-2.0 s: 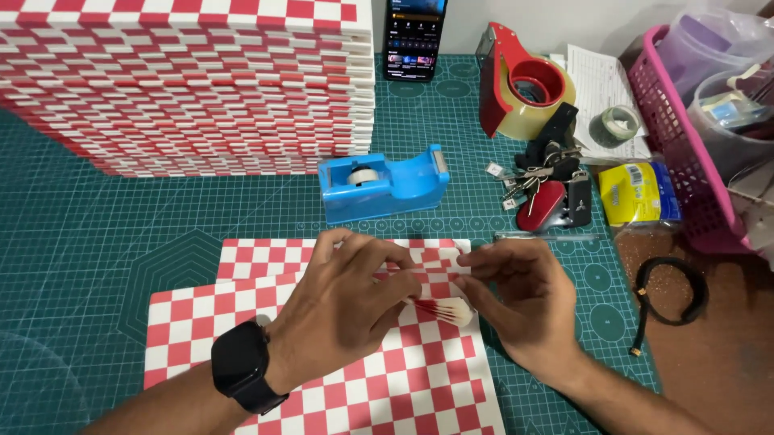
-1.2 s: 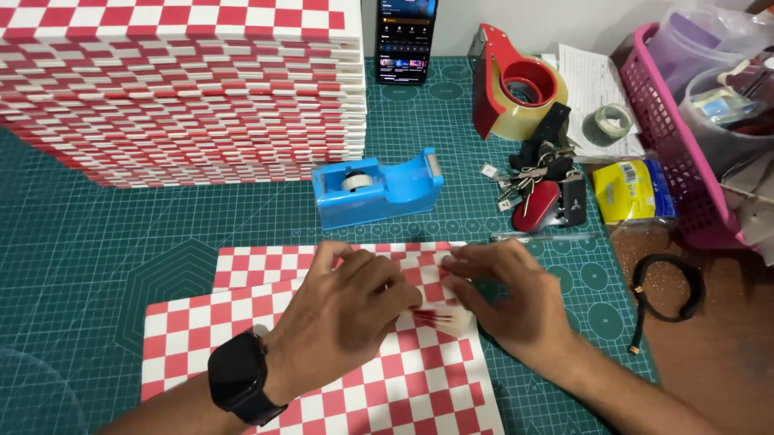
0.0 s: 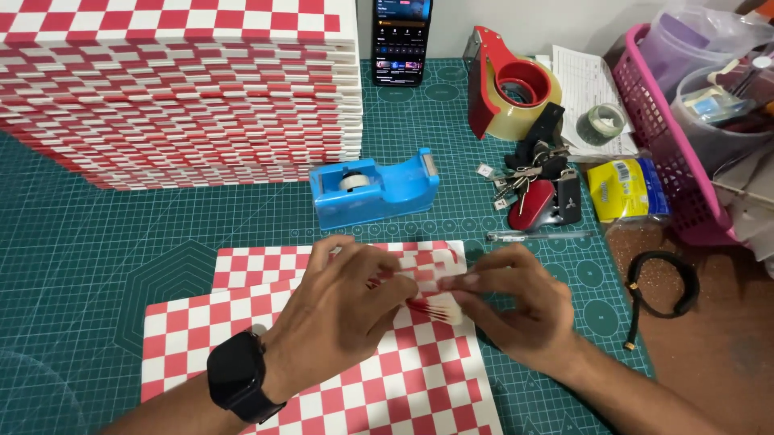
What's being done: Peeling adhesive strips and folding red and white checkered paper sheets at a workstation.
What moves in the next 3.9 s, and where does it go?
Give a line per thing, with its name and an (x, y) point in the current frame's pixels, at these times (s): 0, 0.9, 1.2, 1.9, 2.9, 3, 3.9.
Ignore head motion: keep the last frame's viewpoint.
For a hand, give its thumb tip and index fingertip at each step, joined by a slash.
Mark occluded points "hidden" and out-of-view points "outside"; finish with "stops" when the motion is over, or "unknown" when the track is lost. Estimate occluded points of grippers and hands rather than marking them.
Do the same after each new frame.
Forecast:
right hand: (457, 296)/(473, 285) (453, 281)/(458, 252) (446, 285)/(457, 257) (450, 282)/(455, 252) (448, 292)/(464, 279) (458, 293)/(475, 285) (460, 279)/(467, 245)

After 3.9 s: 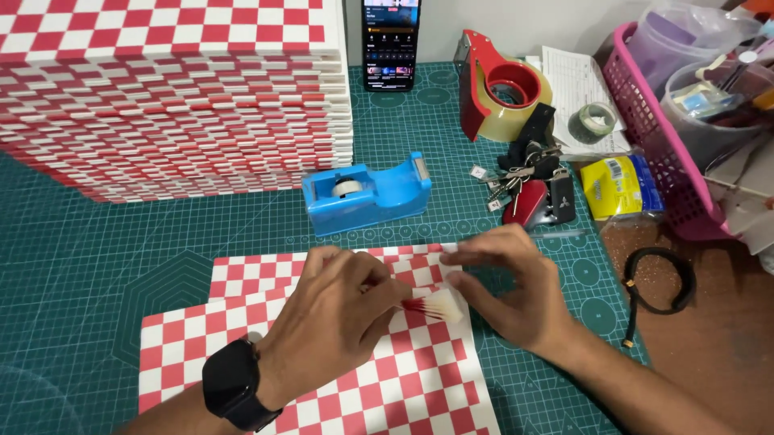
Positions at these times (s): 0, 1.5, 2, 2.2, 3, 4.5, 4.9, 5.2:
left hand: (392, 300)/(400, 303) (385, 311)/(403, 301) (386, 305)/(393, 302) (390, 302)/(392, 299) (391, 305)/(390, 302) (383, 299)/(394, 305) (384, 306)/(399, 308) (369, 336)/(374, 323)
right hand: (453, 280)/(459, 246) (456, 278)/(462, 260) (440, 283)/(455, 259) (439, 282)/(454, 261) (442, 281)/(448, 264) (459, 313)/(471, 298) (438, 333)/(432, 318) (445, 328)/(440, 329)

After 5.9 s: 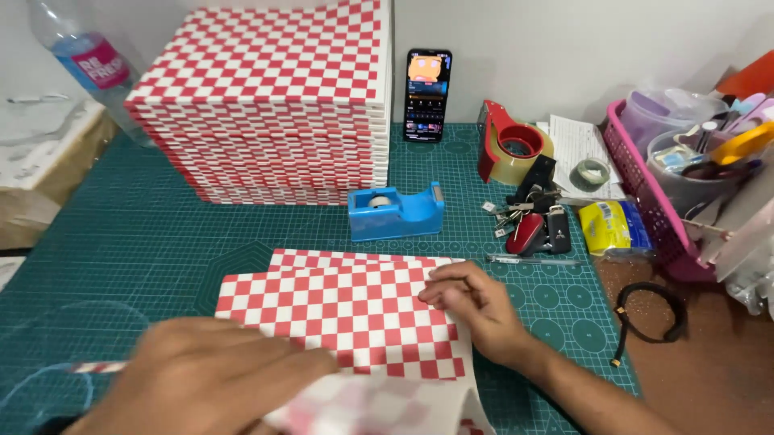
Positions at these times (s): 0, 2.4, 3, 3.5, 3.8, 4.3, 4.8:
bundle of red and white checkered paper sheets: (351, 405) (183, 185) stops
bundle of red and white checkered paper sheets: (345, 326) (345, 326) (345, 326) (345, 326) (325, 323) stops
left hand: (295, 434)/(325, 369) (84, 267)/(74, 236) (397, 266)/(393, 275) (394, 266)/(400, 260) (399, 262)/(396, 250) (380, 259)/(390, 271) (389, 268)/(394, 272)
right hand: (447, 290)/(431, 278) (437, 312)/(416, 315) (440, 307)/(421, 316) (428, 280)/(436, 262) (431, 283)/(438, 269) (443, 269)/(451, 252) (436, 274)/(450, 254)

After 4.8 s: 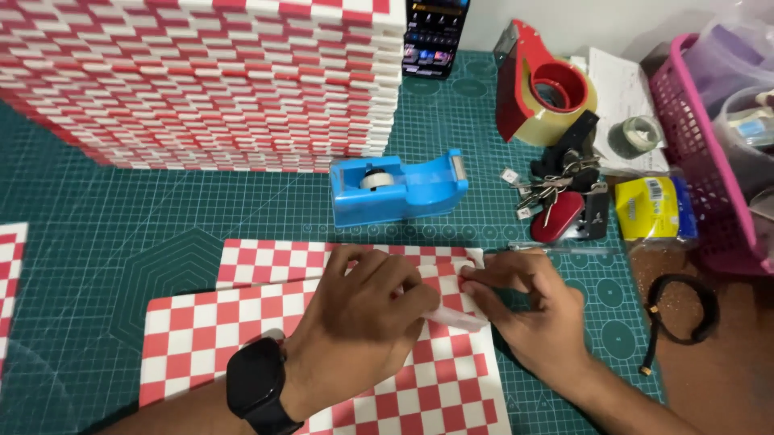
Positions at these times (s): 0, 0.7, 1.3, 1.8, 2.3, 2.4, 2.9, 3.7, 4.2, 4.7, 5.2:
left hand: (412, 297)/(422, 309) (414, 301)/(416, 312) (405, 306)/(422, 307) (411, 309)/(425, 311) (411, 303)/(429, 315) (412, 311)/(432, 313) (412, 305)/(431, 313) (415, 301)/(431, 317) (420, 313)/(437, 315) (414, 308)/(426, 322) (423, 308)/(429, 313)
right hand: (468, 293)/(490, 270) (475, 302)/(501, 263) (474, 322)/(509, 304) (469, 297)/(476, 277) (470, 293)/(483, 270) (467, 300)/(485, 282) (477, 309)/(507, 274) (466, 297)/(480, 272) (476, 292)/(494, 253) (487, 311)/(508, 298) (471, 301)/(487, 282)

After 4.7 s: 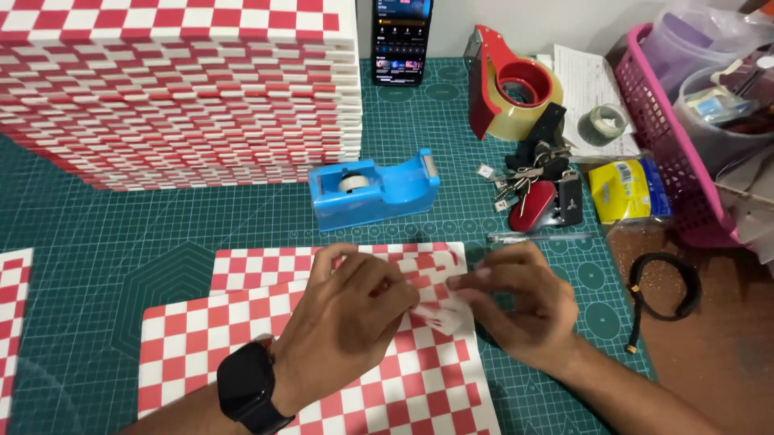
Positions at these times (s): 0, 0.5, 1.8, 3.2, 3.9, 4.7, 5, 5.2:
bundle of red and white checkered paper sheets: (319, 373) (319, 373) (316, 373) (315, 376) (316, 377) (318, 380) (333, 368) (330, 345)
left hand: (394, 299)/(404, 311) (402, 299)/(406, 301) (387, 304)/(410, 289) (394, 297)/(404, 309) (396, 296)/(404, 307) (388, 293)/(404, 308) (400, 300)/(409, 303) (394, 312)/(410, 292)
right hand: (462, 297)/(479, 282) (449, 290)/(461, 270) (449, 284)/(460, 252) (458, 285)/(466, 264) (449, 297)/(474, 264) (447, 290)/(455, 269) (469, 288)/(473, 263) (451, 283)/(454, 265)

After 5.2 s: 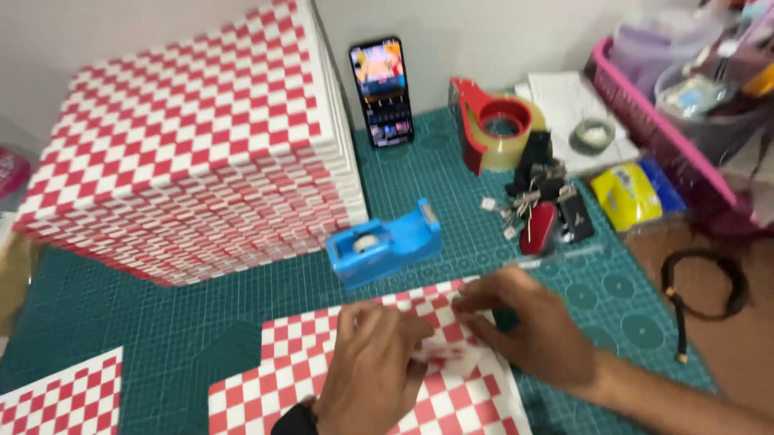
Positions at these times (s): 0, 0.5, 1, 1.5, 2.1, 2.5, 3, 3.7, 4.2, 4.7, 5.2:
bundle of red and white checkered paper sheets: (365, 396) (335, 397) (342, 406) (346, 407) (345, 412) (346, 413) (346, 417) (347, 416) (348, 416) (350, 420) (353, 428)
left hand: (419, 356)/(429, 335) (421, 344)/(424, 350) (414, 347)/(424, 351) (423, 345)/(423, 351) (422, 349)/(423, 353) (413, 343)/(421, 349) (421, 350)/(424, 350) (422, 341)/(425, 347) (411, 344)/(428, 331) (422, 340)/(424, 340) (403, 343)/(429, 352)
right hand: (470, 319)/(469, 302) (471, 339)/(487, 328) (462, 325)/(465, 306) (468, 320)/(464, 290) (464, 326)/(469, 303) (472, 319)/(468, 283) (463, 333)/(471, 312) (461, 321)/(467, 301) (465, 320)/(471, 287) (461, 322)/(467, 301) (473, 321)/(468, 288)

